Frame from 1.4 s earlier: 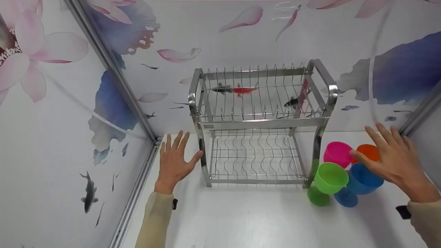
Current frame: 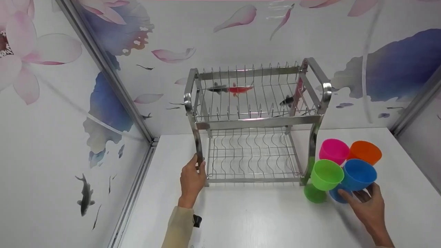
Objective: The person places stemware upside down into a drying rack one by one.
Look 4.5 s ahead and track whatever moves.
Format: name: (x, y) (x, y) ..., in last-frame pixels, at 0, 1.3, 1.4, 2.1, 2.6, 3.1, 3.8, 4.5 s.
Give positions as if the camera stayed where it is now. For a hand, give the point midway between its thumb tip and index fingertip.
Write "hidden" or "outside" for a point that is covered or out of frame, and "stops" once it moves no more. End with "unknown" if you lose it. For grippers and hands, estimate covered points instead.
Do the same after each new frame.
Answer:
blue plastic goblet: (356, 179) (373, 167) (372, 164) (326, 160) (298, 163) (285, 163) (285, 160) (287, 160)
left hand: (207, 159) (206, 159) (205, 159) (229, 158) (262, 165) (268, 163) stops
right hand: (354, 182) (373, 171) (373, 169) (331, 165) (304, 166) (291, 166) (297, 171) (296, 158)

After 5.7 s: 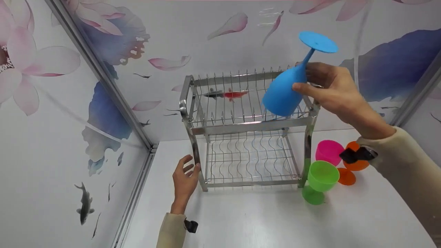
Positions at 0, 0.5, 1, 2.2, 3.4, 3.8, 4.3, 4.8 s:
blue plastic goblet: (291, 83) (286, 71) (285, 78) (287, 81) stops
right hand: (298, 77) (290, 63) (288, 69) (295, 68) (341, 138) (345, 163) (332, 180) (323, 185)

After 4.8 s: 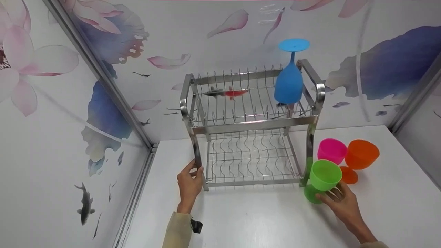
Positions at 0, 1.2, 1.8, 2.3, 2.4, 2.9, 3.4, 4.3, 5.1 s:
green plastic goblet: (323, 179) (325, 176) (321, 169) (300, 167) (295, 168) (284, 173) (279, 171) (283, 170) (286, 134)
left hand: (204, 163) (204, 163) (210, 163) (239, 167) (245, 169) (267, 171) (265, 170) (265, 172) (220, 157)
right hand: (325, 184) (328, 178) (326, 171) (307, 169) (302, 170) (290, 175) (287, 174) (292, 166) (297, 130)

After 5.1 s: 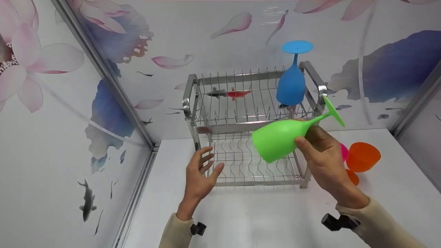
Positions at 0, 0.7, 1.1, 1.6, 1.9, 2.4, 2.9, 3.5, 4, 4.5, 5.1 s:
green plastic goblet: (287, 135) (268, 79) (261, 69) (260, 79) (261, 81) stops
left hand: (222, 156) (205, 161) stops
right hand: (299, 131) (273, 72) (263, 61) (261, 72) (263, 75) (263, 77) (267, 74) (290, 74) (329, 88) (346, 120) (357, 155)

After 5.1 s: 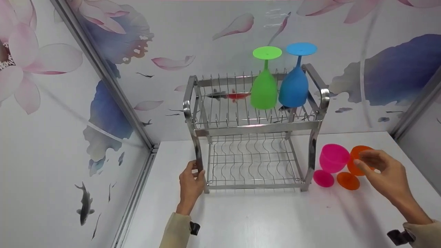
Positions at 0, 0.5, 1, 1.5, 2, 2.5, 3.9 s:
orange plastic goblet: (358, 163) (358, 163) (358, 163) (361, 164) (376, 158) (382, 151) (308, 166)
left hand: (207, 166) (206, 166) (207, 166) (207, 166) (207, 167) (205, 169) (247, 171)
right hand: (360, 159) (372, 173) (366, 169) (360, 169) (372, 163) (381, 154) (315, 167)

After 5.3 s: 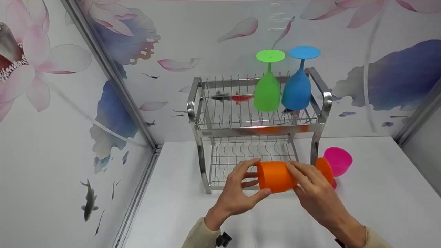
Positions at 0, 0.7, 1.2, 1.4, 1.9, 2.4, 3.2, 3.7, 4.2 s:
orange plastic goblet: (285, 176) (281, 171) (285, 173) (285, 173) (285, 168) (283, 149) (256, 94) (233, 76) (235, 74)
left hand: (269, 174) (263, 174) (266, 176) (266, 176) (257, 170) (223, 161) (206, 157) stops
right hand: (291, 177) (293, 183) (296, 169) (295, 169) (294, 162) (295, 143) (261, 85) (235, 67) (235, 66)

